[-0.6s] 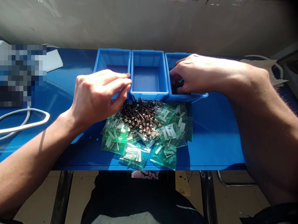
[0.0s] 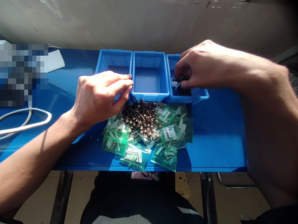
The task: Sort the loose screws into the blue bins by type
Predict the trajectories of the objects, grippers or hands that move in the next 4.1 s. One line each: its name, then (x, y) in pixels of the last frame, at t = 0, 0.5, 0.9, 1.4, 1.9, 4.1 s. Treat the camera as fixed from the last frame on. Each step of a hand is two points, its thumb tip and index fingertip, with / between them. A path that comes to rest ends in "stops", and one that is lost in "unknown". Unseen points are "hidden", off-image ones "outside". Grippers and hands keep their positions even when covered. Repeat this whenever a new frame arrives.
bunch of black screws: hidden hidden (184, 88) (178, 89) (180, 90) hidden
left hand: (130, 90)/(133, 85) (130, 88)/(134, 83) (131, 93)/(137, 86) (133, 95)/(138, 87) (133, 95)/(137, 87) (131, 92)/(138, 82)

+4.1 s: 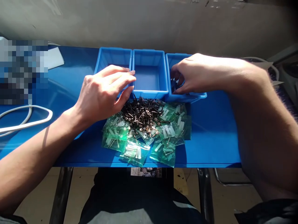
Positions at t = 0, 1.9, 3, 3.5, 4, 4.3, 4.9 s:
bunch of black screws: hidden (176, 84) (172, 75) (138, 107) hidden hidden hidden
few black screws: hidden hidden hidden hidden (179, 91) (175, 85) (156, 108)

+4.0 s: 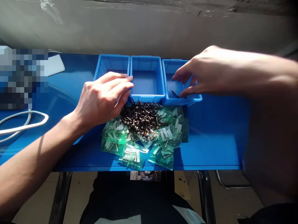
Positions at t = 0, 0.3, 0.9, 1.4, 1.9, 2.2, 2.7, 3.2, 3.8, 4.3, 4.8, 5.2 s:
few black screws: (176, 95) (172, 89) (154, 111) hidden hidden hidden hidden hidden hidden hidden hidden hidden
few black screws: hidden hidden hidden (180, 96) (177, 95) (175, 95) (172, 93) (170, 90) (169, 89) (151, 109) hidden hidden
right hand: (182, 93)/(175, 83) (172, 97)/(175, 98) (160, 108)/(157, 113) unknown

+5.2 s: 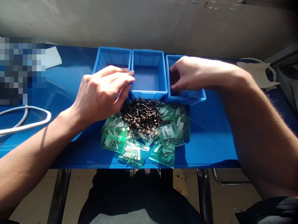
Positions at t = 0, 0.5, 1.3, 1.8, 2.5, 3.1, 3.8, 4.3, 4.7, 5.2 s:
black screw: hidden hidden hidden hidden hidden hidden hidden hidden (159, 95) (146, 101)
left hand: (129, 88)/(134, 82) (129, 87)/(134, 82) (128, 88)/(133, 81) (128, 88)/(133, 82) (129, 88)/(133, 82) (133, 94)/(136, 85) (133, 94)/(136, 87) (133, 93)/(136, 84) (133, 94)/(139, 88) (142, 105)/(147, 104)
right hand: (169, 93)/(169, 89) (178, 82)/(177, 82) unknown

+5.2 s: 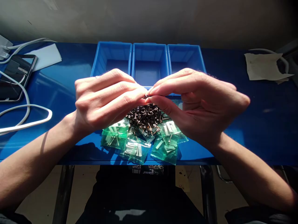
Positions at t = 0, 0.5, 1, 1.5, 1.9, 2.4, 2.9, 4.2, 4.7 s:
black screw: (146, 96) (146, 97) (180, 66) (174, 79) (174, 79) hidden hidden hidden hidden
left hand: (143, 100)/(148, 99) (138, 97)/(144, 98) (132, 87)/(138, 81) (133, 89)/(139, 83) (133, 89)/(139, 82) (138, 94)/(143, 84) (146, 102)/(150, 92) (133, 89)/(139, 82) (134, 90)/(138, 82)
right hand: (157, 102)/(144, 93) (155, 99)/(145, 94) (181, 66)/(179, 70) (149, 112)/(143, 113) (153, 103)/(146, 107) (164, 91)/(156, 99) (167, 94)/(159, 84) (171, 79)/(166, 78) (164, 89)/(161, 91)

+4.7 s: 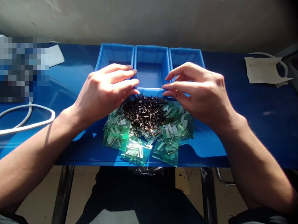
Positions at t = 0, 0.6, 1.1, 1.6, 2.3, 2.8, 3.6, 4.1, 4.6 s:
black screw: hidden hidden (154, 98) (150, 98) (181, 71) hidden hidden hidden hidden
black screw: hidden hidden hidden hidden hidden hidden (150, 99) (149, 103) (152, 92)
left hand: (136, 92)/(140, 84) (134, 91)/(141, 86) (138, 94)/(141, 83) (146, 102)/(150, 100) (136, 87)/(140, 87) (135, 90)/(139, 87) (148, 106)/(153, 98) (145, 105)/(152, 102) (142, 94)/(152, 91)
right hand: (166, 90)/(163, 92) (154, 110)/(151, 117) (163, 97)/(151, 101) (158, 100)/(147, 110) (182, 74)/(178, 75) (151, 111)/(144, 111) (161, 96)/(154, 98) (155, 108)/(146, 100) (165, 96)/(158, 96)

